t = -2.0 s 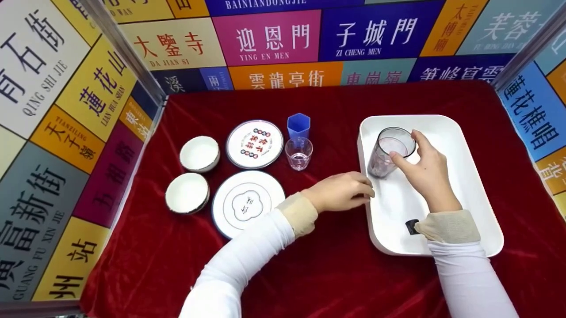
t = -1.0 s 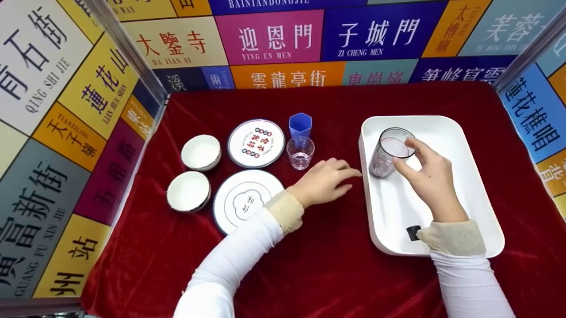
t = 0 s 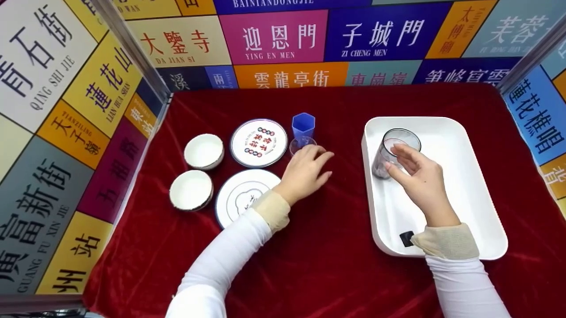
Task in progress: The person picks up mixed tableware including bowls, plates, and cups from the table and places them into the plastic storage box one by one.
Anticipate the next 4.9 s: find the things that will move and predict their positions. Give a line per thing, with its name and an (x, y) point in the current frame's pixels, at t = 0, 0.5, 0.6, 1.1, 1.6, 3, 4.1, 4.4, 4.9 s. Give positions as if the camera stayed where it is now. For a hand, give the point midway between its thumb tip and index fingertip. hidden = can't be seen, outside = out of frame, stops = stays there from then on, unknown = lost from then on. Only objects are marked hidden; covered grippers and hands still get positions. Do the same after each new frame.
small clear plastic cup: (302, 146) (302, 146) (302, 146) (302, 146) (309, 150) (314, 156) (333, 162) (338, 163) (346, 166)
left hand: (337, 158) (328, 151) (326, 150) (319, 146) (312, 143) (319, 153) (341, 158) (345, 160) (353, 164)
right hand: (394, 151) (389, 154) (388, 154) (384, 158) (384, 160) (378, 162) (372, 162) (369, 163) (366, 165)

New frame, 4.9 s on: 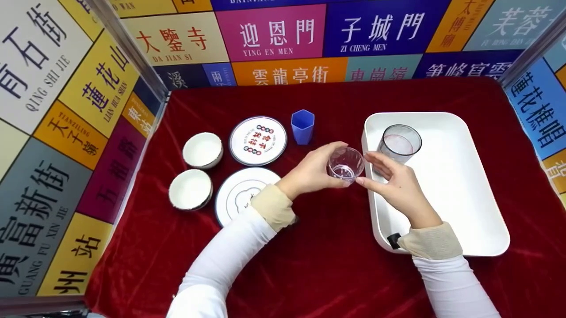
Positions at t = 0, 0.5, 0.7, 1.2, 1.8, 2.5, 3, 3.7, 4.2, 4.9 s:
small clear plastic cup: (345, 165) (350, 167) (353, 168) (359, 170) (366, 168) (385, 161) (397, 149) (410, 137) stops
left hand: (353, 161) (358, 164) (361, 166) (368, 169) (370, 166) (372, 174) (383, 195) (380, 201) stops
right hand: (366, 162) (364, 164) (364, 165) (363, 167) (372, 165) (393, 155) (406, 144) (419, 129) (422, 123) (418, 124)

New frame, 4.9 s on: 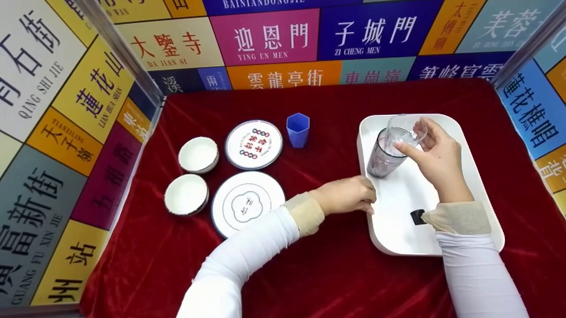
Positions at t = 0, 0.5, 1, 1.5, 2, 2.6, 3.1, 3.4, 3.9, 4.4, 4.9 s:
small clear plastic cup: (404, 135) (399, 141) (395, 146) stops
left hand: (375, 206) (374, 206) (374, 206) (375, 206) (375, 206) (375, 206) (377, 205) (377, 203) (375, 195) (369, 190) (358, 177)
right hand: (412, 126) (408, 131) (405, 136) (404, 138) (405, 138) (405, 138) (406, 139) (405, 139) (409, 139) (415, 139) (417, 141)

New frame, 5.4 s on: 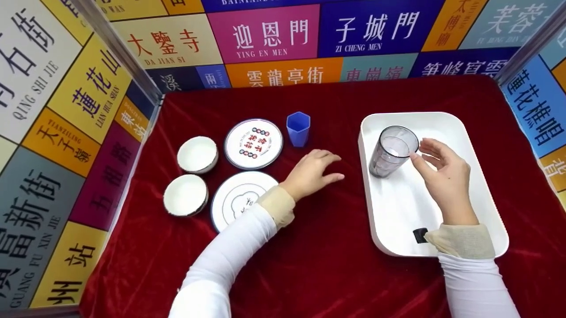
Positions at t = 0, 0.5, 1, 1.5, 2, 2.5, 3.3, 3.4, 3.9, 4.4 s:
blue hexagonal cup: (298, 129) (298, 129) (298, 129) (298, 129) (299, 128) (298, 127) (300, 128) (300, 128) (306, 131) (326, 144)
left hand: (347, 163) (334, 154) (322, 143) (311, 132) (305, 125) (302, 122) (304, 121) (304, 122) (311, 123) (331, 136)
right hand: (420, 143) (416, 148) (408, 152) (404, 155) (399, 157) (392, 164) (386, 168) (385, 169) (384, 167) (380, 167)

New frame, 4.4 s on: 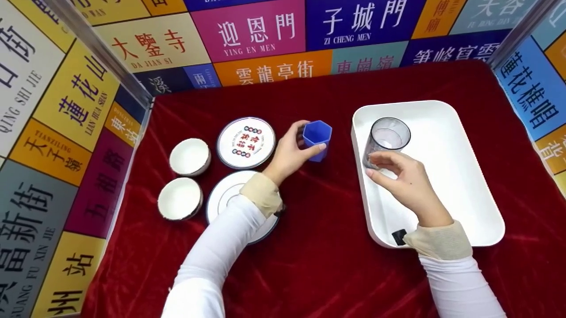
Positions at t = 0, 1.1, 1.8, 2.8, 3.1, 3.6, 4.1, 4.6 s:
blue hexagonal cup: (317, 140) (335, 156) (349, 168) (360, 170) (368, 165) (381, 160) (390, 145) (399, 131)
left hand: (322, 131) (341, 148) (356, 161) (361, 163) (365, 169) (369, 178) (373, 192) (373, 192)
right hand: (372, 160) (364, 161) (361, 161) (368, 162) (378, 158) (392, 152) (402, 137) (409, 122)

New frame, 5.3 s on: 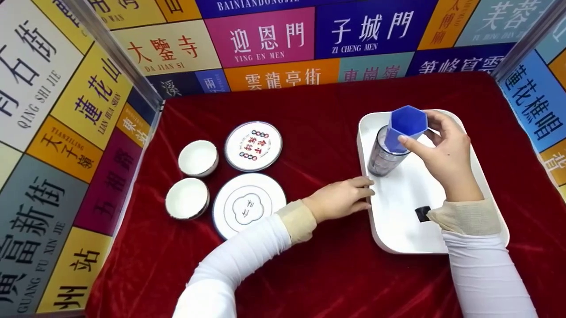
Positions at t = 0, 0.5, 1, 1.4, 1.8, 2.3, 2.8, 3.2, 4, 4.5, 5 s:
blue hexagonal cup: (405, 129) (401, 134) (397, 140) stops
left hand: (376, 196) (377, 197) (377, 197) (377, 196) (377, 196) (377, 196) (376, 196) (366, 191) (336, 184) (314, 181) (303, 181)
right hand: (412, 122) (409, 129) (405, 135) (404, 136) (405, 136) (409, 134) (411, 136) (411, 141) (407, 150) (405, 153) (401, 157)

